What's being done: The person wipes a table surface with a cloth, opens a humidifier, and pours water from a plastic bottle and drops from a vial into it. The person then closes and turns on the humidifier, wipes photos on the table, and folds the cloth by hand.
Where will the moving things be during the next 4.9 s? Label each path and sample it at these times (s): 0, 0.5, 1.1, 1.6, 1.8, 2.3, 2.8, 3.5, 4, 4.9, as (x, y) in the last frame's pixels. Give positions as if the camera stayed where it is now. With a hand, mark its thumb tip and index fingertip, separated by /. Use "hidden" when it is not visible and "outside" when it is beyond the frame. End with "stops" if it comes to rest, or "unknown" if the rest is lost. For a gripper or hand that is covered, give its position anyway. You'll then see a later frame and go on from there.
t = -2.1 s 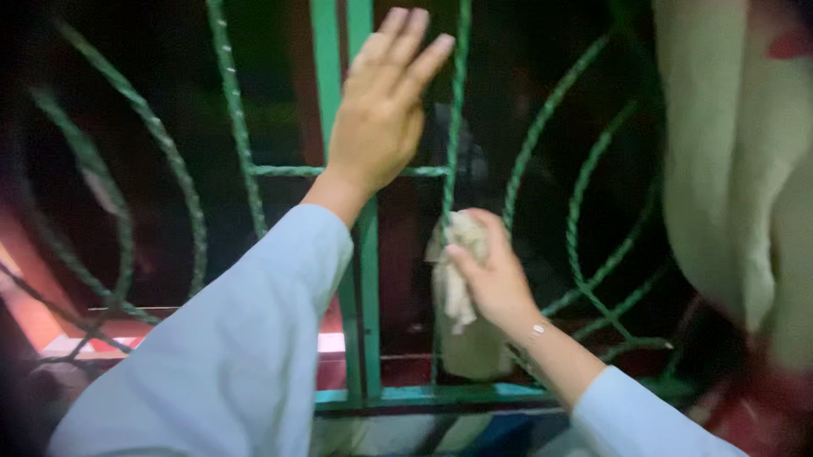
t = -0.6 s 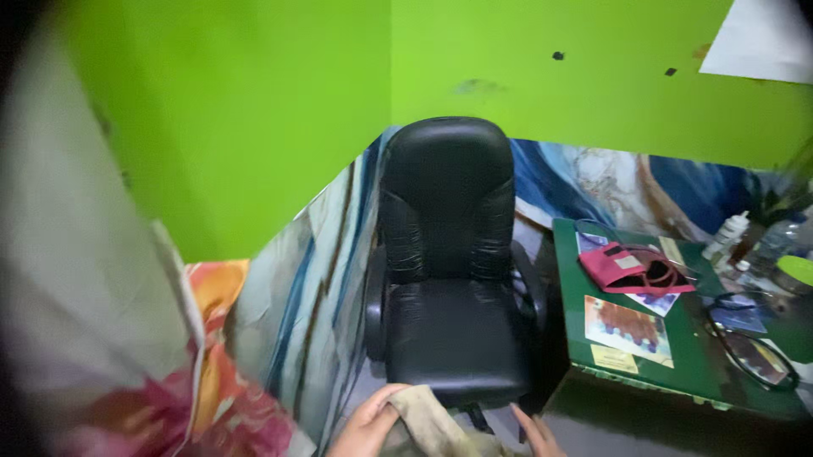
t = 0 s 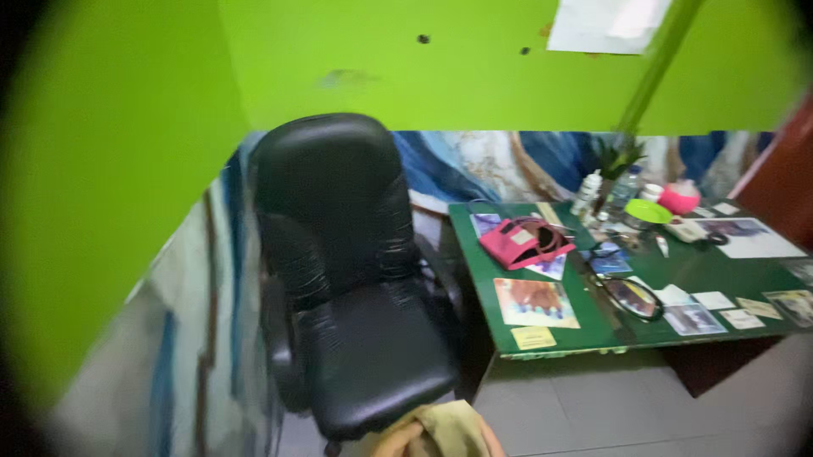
beige cloth: (438, 432) (527, 384) (597, 329) (536, 344) (563, 331) (526, 322) (525, 320) (538, 328) (553, 341) (642, 346)
left hand: (416, 417)/(434, 401) (471, 361)/(490, 357) (504, 336)/(508, 325) (505, 325)/(515, 313) (506, 320)/(518, 306) (493, 312)/(505, 294) (486, 316)/(499, 294) (494, 320)/(507, 298) (514, 316)/(526, 297) (552, 311)/(565, 298)
right hand: (441, 431)/(442, 402) (550, 387)/(544, 375) (601, 335)/(619, 323) (507, 364)/(503, 351) (553, 343)/(541, 324) (515, 342)/(500, 323) (502, 334)/(498, 318) (532, 348)/(519, 334) (529, 364)/(516, 344) (654, 380)/(635, 357)

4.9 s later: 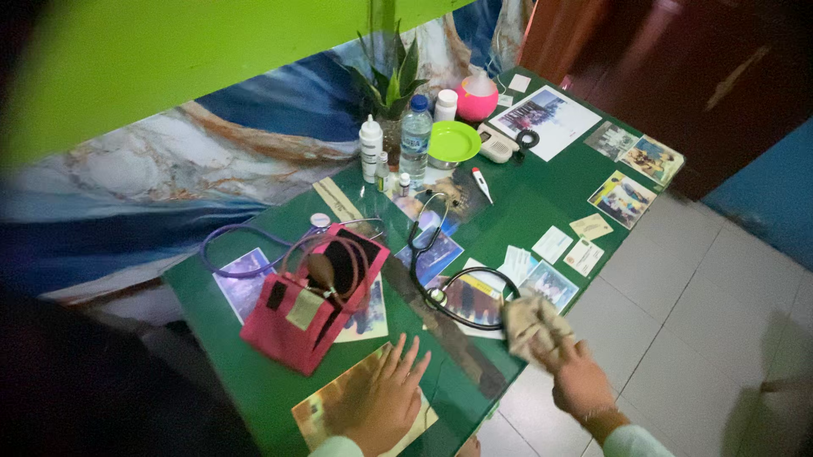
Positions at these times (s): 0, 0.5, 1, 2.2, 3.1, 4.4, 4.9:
beige cloth: (533, 328) (537, 293) (500, 273) (545, 220) (535, 196) (525, 197) (521, 208)
white and red digital thermometer: (481, 184) (481, 184) (481, 184) (481, 184) (476, 190) (443, 205) (443, 213)
left hand: (418, 388)/(426, 350) (474, 328)/(479, 297) (473, 312)/(464, 274) (473, 262)/(468, 259) (467, 211)/(463, 211) (437, 228)/(431, 219) (439, 234)/(431, 226)
right hand: (565, 379)/(531, 347) (564, 333)/(526, 302) (503, 307)/(487, 288) (540, 244)/(534, 227) (543, 213)/(528, 194) (528, 218)/(502, 202) (522, 235)/(493, 216)

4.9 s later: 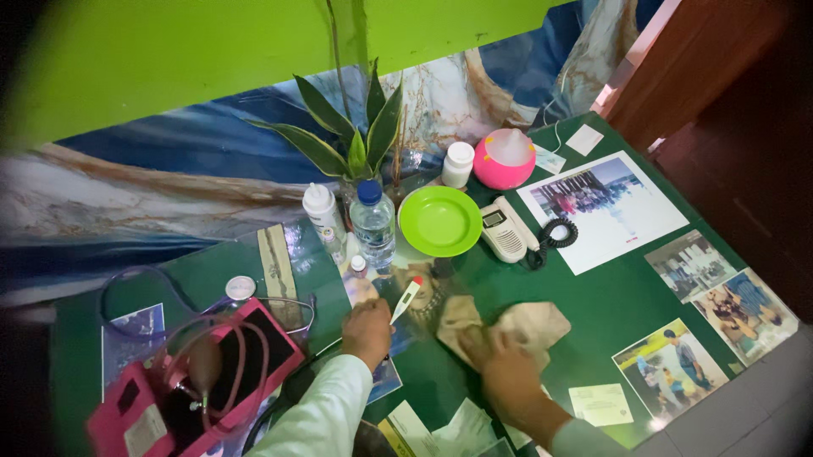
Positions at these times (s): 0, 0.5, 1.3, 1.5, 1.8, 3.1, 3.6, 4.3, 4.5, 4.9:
beige cloth: (503, 331) (486, 318) (532, 410) (592, 374) (621, 373) (652, 292) (669, 255) (686, 199) (663, 176) (646, 168)
left hand: (392, 326)/(384, 314) (391, 327)/(385, 315) (443, 337)/(430, 324) (472, 362)/(462, 344) (485, 391)/(478, 374) (530, 323)/(525, 313) (559, 301)/(553, 293) (558, 250)/(560, 220) (554, 253)/(553, 225) (557, 254)/(544, 225)
right hand: (491, 370)/(462, 331) (467, 350)/(445, 316) (504, 455)/(490, 432) (573, 399)/(589, 371) (586, 405)/(581, 362) (617, 294)/(621, 269) (589, 306)/(564, 286) (629, 242)/(613, 205) (592, 237)/(576, 201) (577, 209)/(570, 177)

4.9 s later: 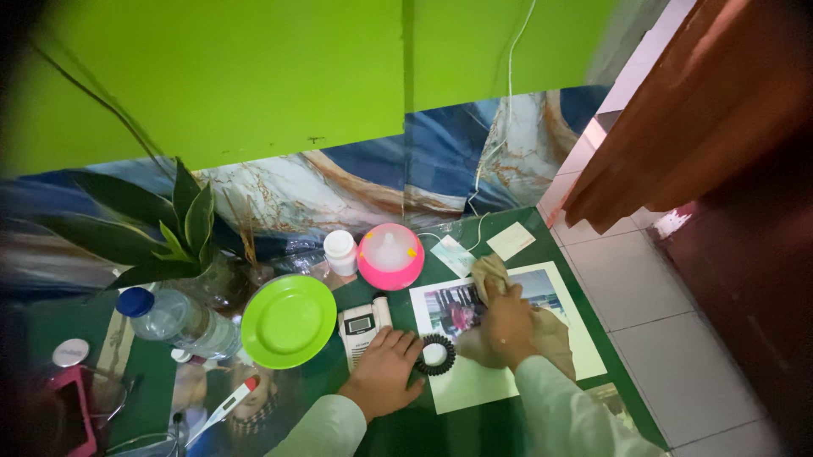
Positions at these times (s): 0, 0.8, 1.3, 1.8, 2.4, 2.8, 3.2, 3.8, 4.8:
beige cloth: (511, 317) (490, 294) (509, 288) (508, 285) (553, 314) (521, 330) (514, 320) stops
translucent humidifier lid: (390, 248) (390, 248) (390, 248) (390, 248) (390, 248) (390, 248) (388, 252) (401, 222) (397, 230)
left hand: (419, 384)/(419, 342) (413, 381)/(422, 340) (412, 380)/(422, 339) (413, 378)/(424, 340) (417, 377)/(422, 339) (394, 311)/(375, 289) (391, 301)/(358, 267) (396, 303)/(364, 270) (383, 302)/(355, 269)
right hand: (488, 319)/(488, 279) (463, 300)/(443, 277) (477, 327)/(473, 280) (477, 328)/(474, 276) (512, 353)/(524, 301) (466, 317)/(479, 294) (398, 248)/(398, 226) (414, 212)/(411, 209) (415, 221)/(410, 221)

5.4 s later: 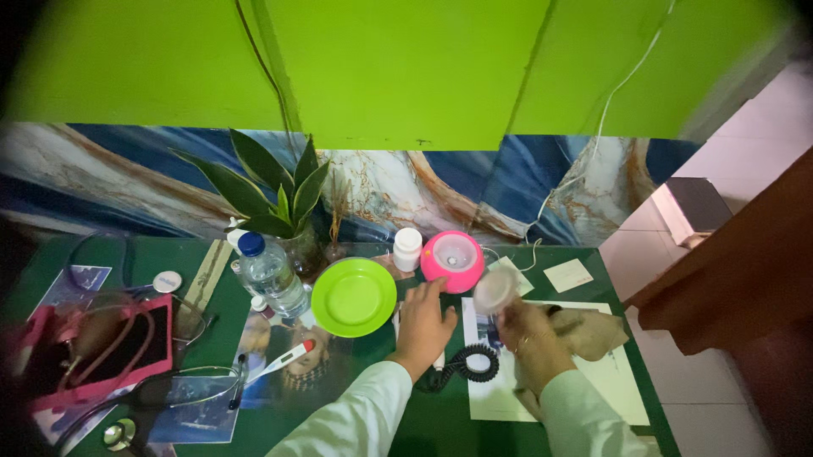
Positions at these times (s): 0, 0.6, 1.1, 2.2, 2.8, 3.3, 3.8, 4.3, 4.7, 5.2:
translucent humidifier lid: (495, 291) (480, 320) (474, 322) hidden hidden (442, 340) stops
clear plastic water bottle: (272, 275) (272, 275) (272, 275) (272, 275) (281, 270) (289, 290) (289, 305) (321, 333) (332, 346) (367, 361)
blue bottle cap: (252, 242) (252, 242) (252, 242) (252, 242) (255, 247) (259, 269) (271, 282) (305, 307) (318, 326) (376, 296)
left hand: (451, 311)/(444, 279) (450, 329)/(442, 291) (460, 334)/(452, 300) (296, 294)/(288, 264) (270, 284)/(241, 247) (273, 298)/(256, 259) (275, 326)/(257, 271) (307, 360)/(293, 302) (317, 376)/(312, 319) (367, 376)/(360, 320)
right hand: (515, 295)/(509, 292) (496, 323)/(490, 326) (498, 326)/(488, 320) (384, 269)/(384, 250) (248, 255)/(271, 233) (247, 282)/(273, 261) (254, 293)/(281, 268) (284, 318)/(311, 299) (310, 348)/(303, 313) (380, 320)/(370, 298)

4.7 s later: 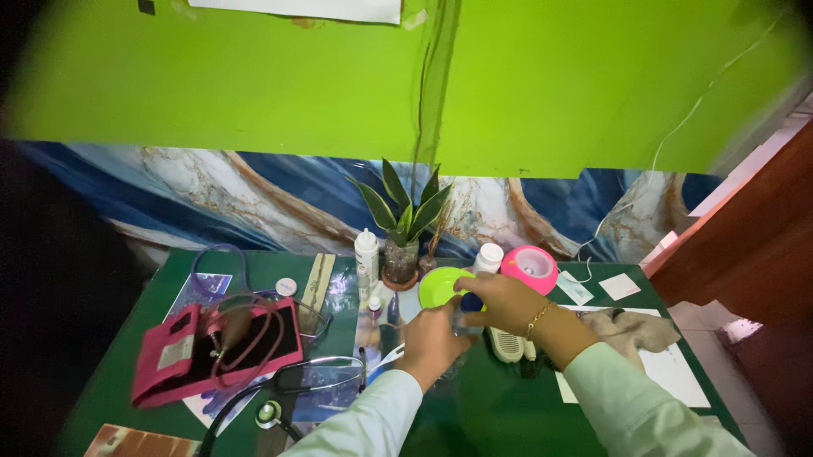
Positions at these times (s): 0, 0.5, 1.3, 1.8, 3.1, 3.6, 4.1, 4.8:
clear plastic water bottle: (462, 328) (493, 339) (548, 315) (553, 323) (551, 330) (553, 328) (557, 331) (553, 313)
blue bottle cap: (471, 301) (518, 277) hidden hidden hidden hidden hidden hidden
left hand: (474, 340)/(463, 298) (514, 339)/(500, 299) (573, 302)/(545, 263) (514, 293)/(509, 277) (502, 290)/(504, 284) (507, 288)/(511, 282) (504, 286)/(508, 280) (534, 292)/(521, 277)
right hand: (467, 319)/(458, 292) (521, 295)/(513, 278) (537, 315)/(563, 294) (539, 309)/(566, 296) (533, 309)/(559, 306) (534, 307)/(560, 303) (536, 310)/(559, 304) (539, 300)/(568, 294)

